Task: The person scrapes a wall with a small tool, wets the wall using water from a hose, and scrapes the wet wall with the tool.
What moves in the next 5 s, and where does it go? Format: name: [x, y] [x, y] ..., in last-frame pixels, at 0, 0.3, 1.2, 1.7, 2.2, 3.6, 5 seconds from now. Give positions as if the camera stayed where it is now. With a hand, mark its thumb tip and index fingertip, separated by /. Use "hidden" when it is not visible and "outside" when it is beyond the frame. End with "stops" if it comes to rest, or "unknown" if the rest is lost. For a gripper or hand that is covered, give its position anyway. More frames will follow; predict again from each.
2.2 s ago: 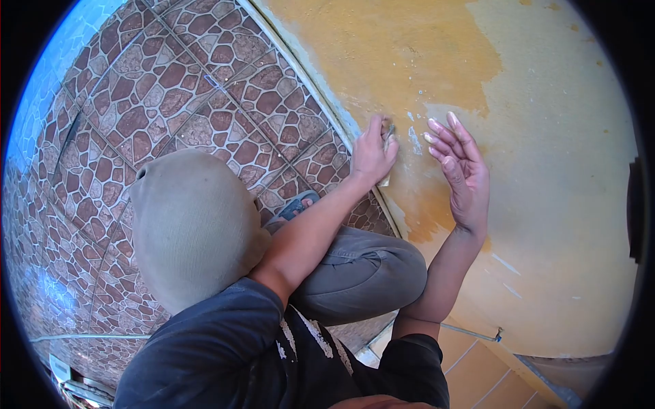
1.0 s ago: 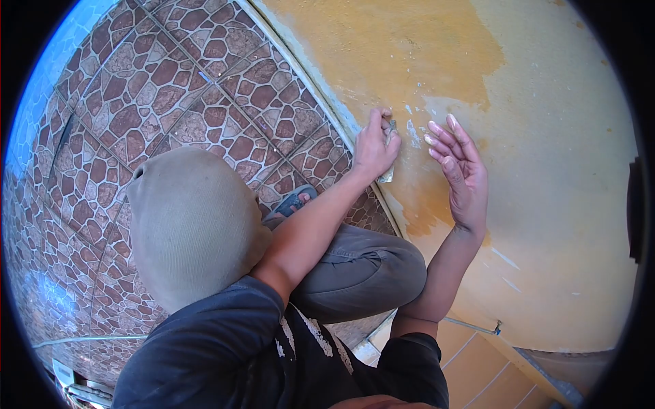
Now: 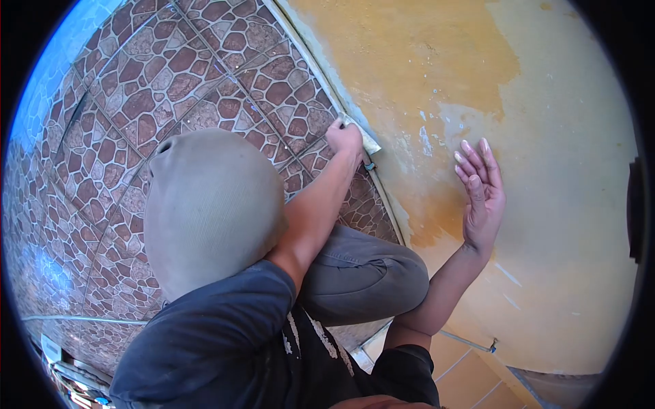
small flat scraping tool: [360, 135] [371, 125] [355, 112] [365, 107] [345, 71] [366, 50] [350, 48]
left hand: [349, 119]/[346, 116] [363, 113]/[359, 109] [357, 115]/[356, 109] [364, 111]/[362, 106] [345, 75]/[342, 71] [373, 62]/[369, 43] [354, 52]/[352, 48]
right hand: [471, 174]/[480, 142] [472, 172]/[479, 140] [474, 165]/[479, 134] [471, 157]/[474, 128] [464, 149]/[468, 122] [456, 128]/[460, 103] [476, 153]/[482, 125]

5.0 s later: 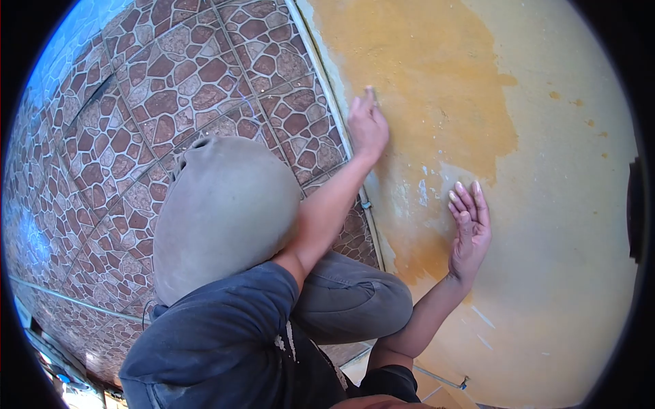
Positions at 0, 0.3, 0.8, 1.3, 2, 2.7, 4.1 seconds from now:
small flat scraping tool: [372, 97] [403, 95] [413, 94] [413, 128] [392, 110] [426, 85] [420, 142]
left hand: [375, 102]/[373, 97] [397, 110]/[393, 91] [410, 108]/[411, 90] [410, 140]/[410, 119] [400, 127]/[401, 104] [425, 99]/[424, 81] [417, 150]/[422, 136]
right hand: [467, 211]/[475, 185] [472, 212]/[480, 185] [472, 215]/[480, 186] [468, 210]/[477, 181] [477, 230]/[488, 197] [482, 248]/[495, 207] [485, 238]/[501, 202]

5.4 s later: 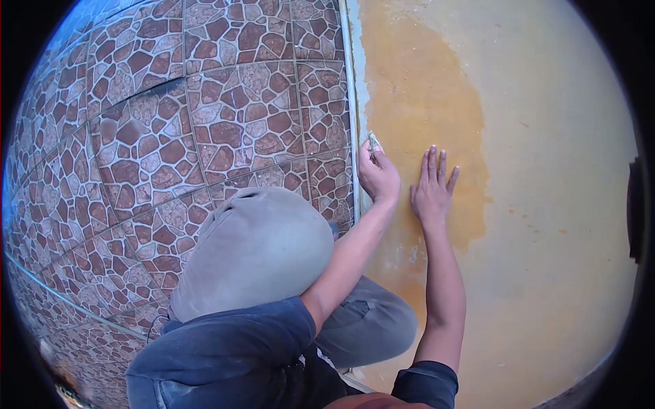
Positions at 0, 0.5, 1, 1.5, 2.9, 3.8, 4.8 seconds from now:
small flat scraping tool: [375, 144] [353, 94] [338, 70] [387, 85] [383, 78] [405, 91] [404, 69]
left hand: [377, 148]/[368, 141] [356, 99]/[348, 95] [341, 73]/[331, 72] [384, 86]/[380, 79] [384, 89]/[384, 84] [405, 99]/[406, 92] [404, 79]/[406, 76]
right hand: [419, 184]/[428, 153] [400, 115]/[400, 89] [384, 110]/[394, 80] [473, 138]/[497, 114] [504, 141]/[518, 140] [502, 141]/[520, 139] [495, 142]/[508, 137]

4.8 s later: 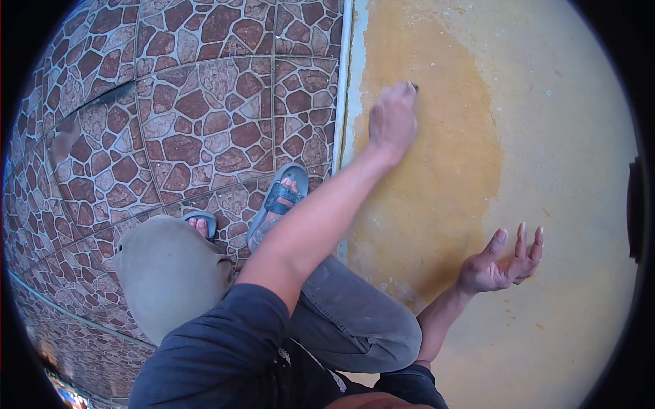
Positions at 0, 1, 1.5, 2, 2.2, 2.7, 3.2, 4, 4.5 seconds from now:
small flat scraping tool: [412, 89] [395, 133] [379, 101] [381, 111] [371, 87] [370, 67] [356, 79] [361, 114] [373, 102]
left hand: [411, 103]/[413, 98] [389, 142]/[392, 130] [376, 114]/[378, 107] [375, 116]/[379, 114] [370, 102]/[373, 96] [371, 81]/[373, 77] [361, 88]/[360, 86] [363, 120]/[365, 116] [375, 121]/[375, 111]
right hand: [505, 231]/[523, 227] [498, 234]/[515, 230] [496, 242]/[513, 236] [501, 247]/[515, 242] [502, 249]/[515, 244] [499, 241]/[509, 238] [499, 238]/[508, 233] [508, 232]/[517, 227] [504, 232]/[514, 227]

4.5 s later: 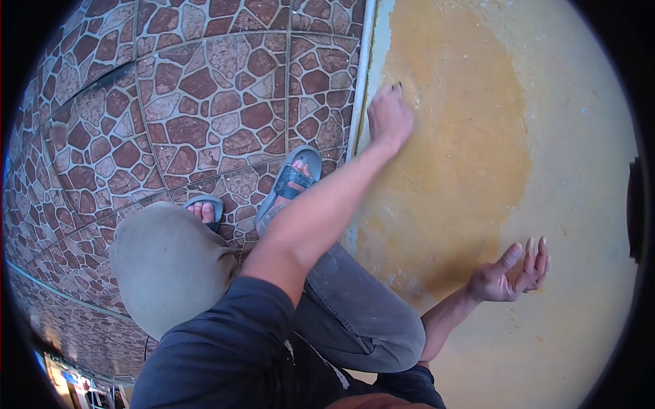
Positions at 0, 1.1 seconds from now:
small flat scraping tool: [396, 88] [433, 140]
left hand: [397, 109]/[398, 98] [430, 152]/[434, 134]
right hand: [522, 246]/[532, 241] [477, 230]/[505, 213]

